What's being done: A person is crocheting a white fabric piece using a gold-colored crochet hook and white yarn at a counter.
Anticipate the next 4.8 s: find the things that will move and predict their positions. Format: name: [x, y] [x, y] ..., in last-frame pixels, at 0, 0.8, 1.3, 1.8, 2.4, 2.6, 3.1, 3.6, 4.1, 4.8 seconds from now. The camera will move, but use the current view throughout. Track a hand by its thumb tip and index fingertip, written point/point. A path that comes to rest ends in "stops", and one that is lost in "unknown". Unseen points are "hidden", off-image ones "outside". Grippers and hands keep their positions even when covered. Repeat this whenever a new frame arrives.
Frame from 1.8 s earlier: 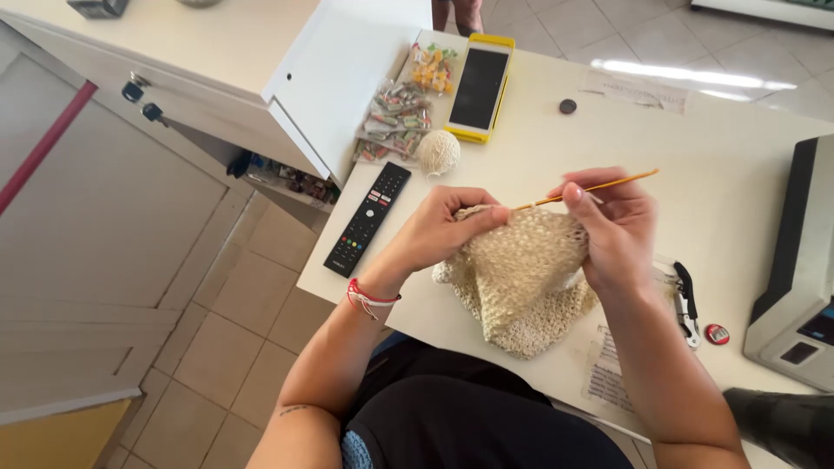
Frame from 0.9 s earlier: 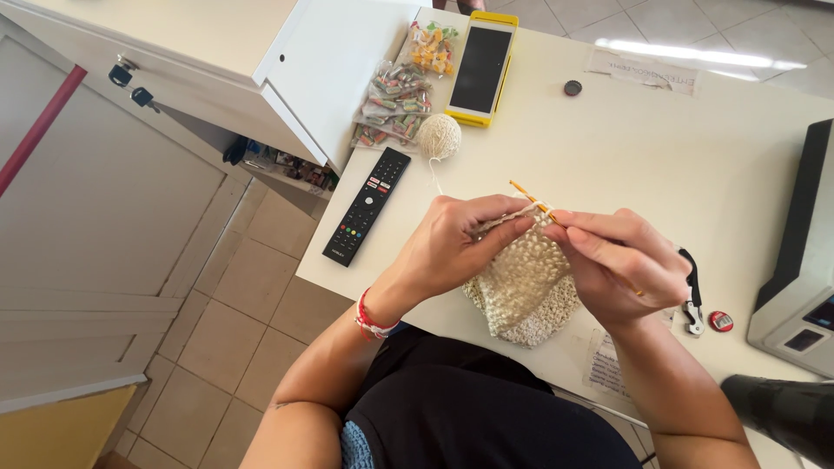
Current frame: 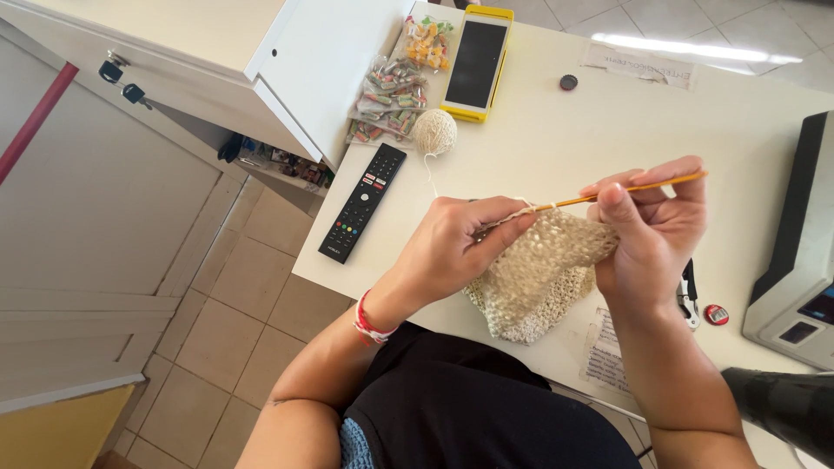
gold crochet hook: [618, 191] [628, 205] [642, 183] [620, 185] [636, 204] [642, 225] [625, 209] [621, 219] [617, 203] [611, 183]
left hand: [529, 222]/[534, 225] [549, 235]/[571, 208] [547, 252]/[556, 266] [543, 241]/[550, 244] [538, 218]/[531, 218] [539, 217]/[524, 217] [535, 219]/[545, 206] [530, 205]/[529, 182] [536, 227]/[545, 207] [540, 224]/[539, 221]
right hand: [611, 188]/[646, 189] [623, 205]/[650, 198] [651, 175]/[654, 156] [636, 164]/[637, 177] [640, 190]/[660, 199] [632, 216]/[660, 219] [614, 204]/[646, 215] [616, 219]/[621, 224] [616, 200]/[637, 203] [626, 167]/[640, 178]

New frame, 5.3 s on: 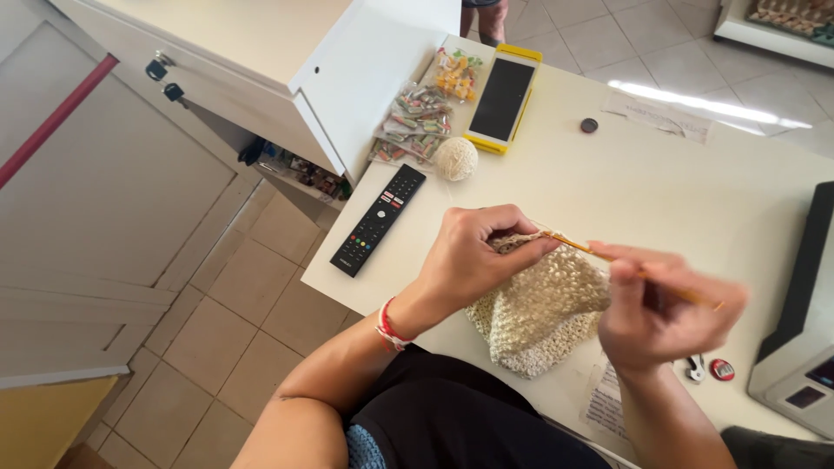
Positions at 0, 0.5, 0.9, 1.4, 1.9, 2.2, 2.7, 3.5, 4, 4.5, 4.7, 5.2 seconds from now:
gold crochet hook: [629, 268] [635, 235] [621, 249] [657, 260] [647, 228] [621, 232] [548, 194] [567, 225] [572, 268] [607, 236] [610, 230] [564, 296]
cream-white crocheted fabric piece: [538, 306] [542, 304] [542, 303] [558, 320] [555, 318] [546, 313] [536, 287] [516, 306] [511, 304] [526, 302] [523, 305] [518, 319]
left hand: [555, 245]/[532, 247] [540, 245]/[547, 245] [532, 229]/[535, 207] [587, 290]/[599, 271] [568, 266]/[578, 275] [552, 243]/[554, 237] [488, 203]/[493, 216] [503, 271]/[495, 249] [498, 250]/[496, 247] [518, 253]/[531, 255] [522, 259]/[536, 258] [526, 251]/[518, 240]
right hand: [624, 268]/[660, 277] [646, 232]/[661, 238] [625, 251]/[645, 251] [678, 261]/[683, 257] [669, 210]/[666, 219] [629, 223]/[651, 247] [645, 265]/[648, 275] [553, 220]/[565, 222] [544, 258]/[564, 257] [600, 235]/[614, 232] [608, 229]/[627, 222] [547, 281]/[558, 293]

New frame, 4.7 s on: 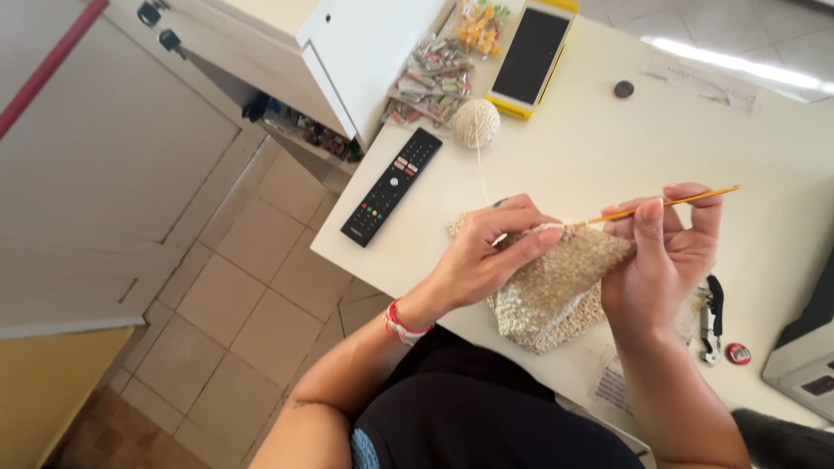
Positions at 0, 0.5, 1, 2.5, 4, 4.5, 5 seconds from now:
gold crochet hook: [652, 207] [598, 279] [679, 226] [638, 254] [676, 236] [645, 245] [694, 214]
cream-white crocheted fabric piece: [550, 284] [546, 299] [573, 301] [551, 276] [581, 291] [572, 291] [580, 298]
left hand: [554, 237]/[569, 236] [559, 228]/[551, 216] [575, 262]/[576, 271] [557, 210]/[547, 204] [583, 227]/[592, 213] [580, 244]/[583, 231] [586, 253]/[580, 272]
right hand: [651, 206]/[671, 199] [580, 261]/[593, 275] [680, 230]/[688, 218] [623, 243]/[636, 239] [671, 231]/[694, 244] [630, 238]/[651, 253] [709, 209]/[711, 201]

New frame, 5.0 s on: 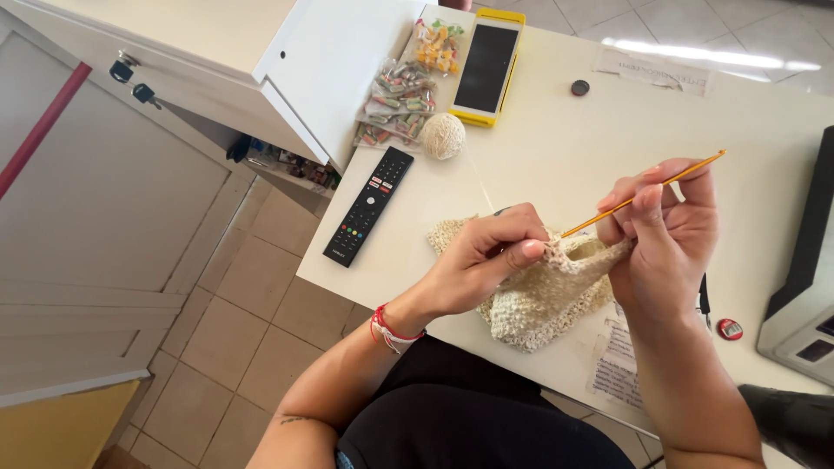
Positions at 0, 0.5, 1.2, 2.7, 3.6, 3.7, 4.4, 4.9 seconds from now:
gold crochet hook: [639, 197] [619, 196] [537, 191] [563, 168] [613, 210] [611, 214] [584, 247] [625, 186]
cream-white crocheted fabric piece: [543, 290] [549, 293] [521, 274] [519, 261] [527, 265] [528, 264] [526, 269] [539, 271]
left hand: [539, 246]/[540, 265] [554, 247]/[545, 243] [524, 236]/[510, 211] [497, 208]/[502, 222] [511, 207]/[516, 197] [513, 207]/[516, 197] [518, 207]/[517, 196] [520, 215]/[528, 207]
right hand: [649, 190]/[653, 183] [623, 185]/[648, 197] [532, 182]/[525, 186] [561, 155]/[574, 164] [603, 200]/[626, 204] [593, 206]/[615, 210] [566, 242]/[572, 244] [632, 183]/[668, 177]

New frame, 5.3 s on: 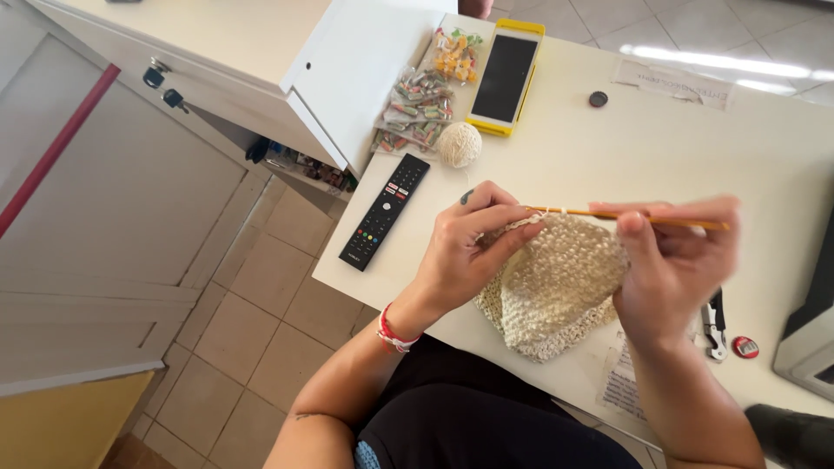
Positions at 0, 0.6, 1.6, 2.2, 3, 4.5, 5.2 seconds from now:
gold crochet hook: [628, 218] [599, 237] [606, 205] [570, 206] [626, 241] [655, 160] [622, 163]
cream-white crocheted fabric piece: [551, 284] [542, 293] [560, 293] [526, 304] [528, 299] [538, 203] [535, 221]
left hand: [534, 227]/[540, 211] [535, 234]/[541, 209] [554, 243]/[554, 234] [503, 217]/[512, 219] [558, 229]/[562, 231] [533, 125]/[541, 127] [550, 158]/[568, 140]
right hand: [626, 212]/[662, 219] [579, 233]/[609, 248] [622, 199]/[646, 209] [539, 273]/[559, 219] [585, 229]/[577, 191] [638, 144]/[682, 171] [613, 152]/[642, 168]

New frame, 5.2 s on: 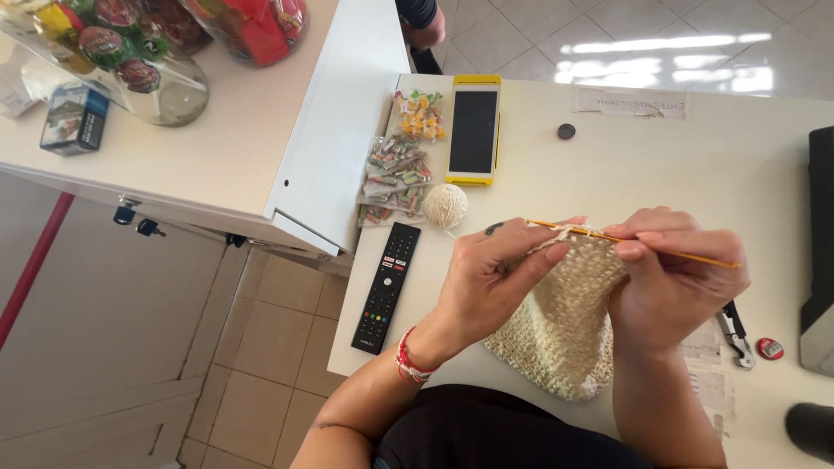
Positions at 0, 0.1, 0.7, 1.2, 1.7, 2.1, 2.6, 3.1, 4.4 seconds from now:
gold crochet hook: [632, 244] [644, 238] [655, 227] [659, 241] [673, 213] [648, 209] [641, 263] [619, 252] [686, 254]
cream-white crocheted fabric piece: [560, 315] [562, 315] [570, 308] [571, 315] [569, 324] [558, 310] [536, 319] [544, 319] [567, 349]
left hand: [561, 253]/[574, 230] [561, 252]/[574, 229] [560, 240]/[564, 212] [569, 256]/[581, 232] [560, 261]/[566, 281] [551, 248]/[547, 241] [525, 248]/[526, 239] [541, 260]/[554, 249] [569, 320]/[584, 309]
right hand: [620, 234]/[653, 246] [645, 232]/[672, 235] [652, 224]/[682, 221] [656, 242]/[682, 236] [696, 203]/[693, 195] [666, 196]/[674, 207] [637, 258]/[675, 267] [604, 245]/[604, 257] [707, 255]/[712, 215]

